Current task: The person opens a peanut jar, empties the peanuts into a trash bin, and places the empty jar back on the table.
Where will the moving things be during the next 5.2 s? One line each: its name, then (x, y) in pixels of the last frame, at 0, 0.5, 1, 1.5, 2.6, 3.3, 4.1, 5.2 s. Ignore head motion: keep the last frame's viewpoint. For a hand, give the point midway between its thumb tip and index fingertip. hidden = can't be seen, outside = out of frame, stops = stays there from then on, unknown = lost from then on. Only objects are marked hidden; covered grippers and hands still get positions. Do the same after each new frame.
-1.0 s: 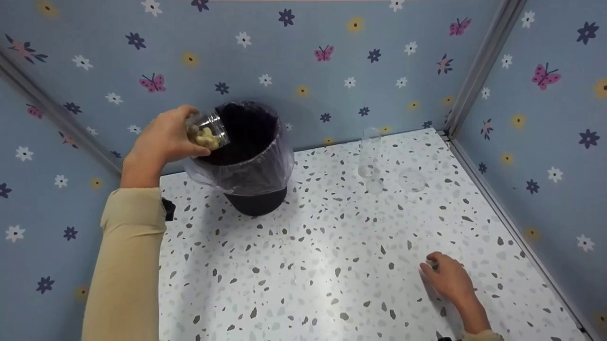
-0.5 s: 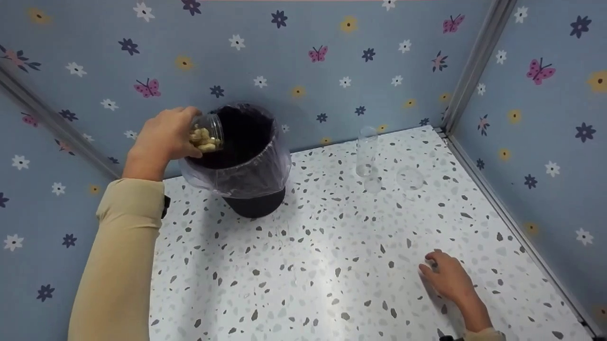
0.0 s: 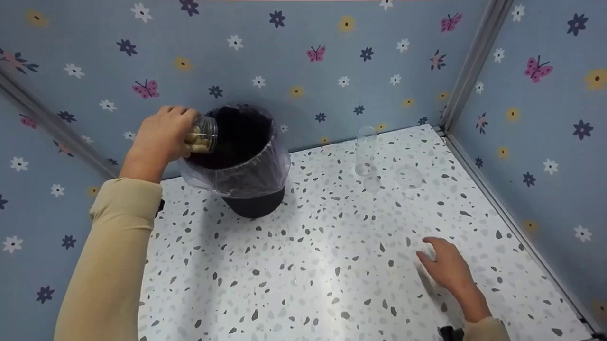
clear plastic jar: (199, 134) (200, 133) (198, 130) (203, 143) (287, 225) (318, 229) (352, 213) (407, 152)
left hand: (187, 131) (187, 130) (187, 129) (194, 143) (278, 225) (309, 228) (304, 237) (273, 264)
right hand: (414, 241) (404, 230) (406, 233) (400, 245) (375, 230) (337, 230) (358, 217) (405, 147)

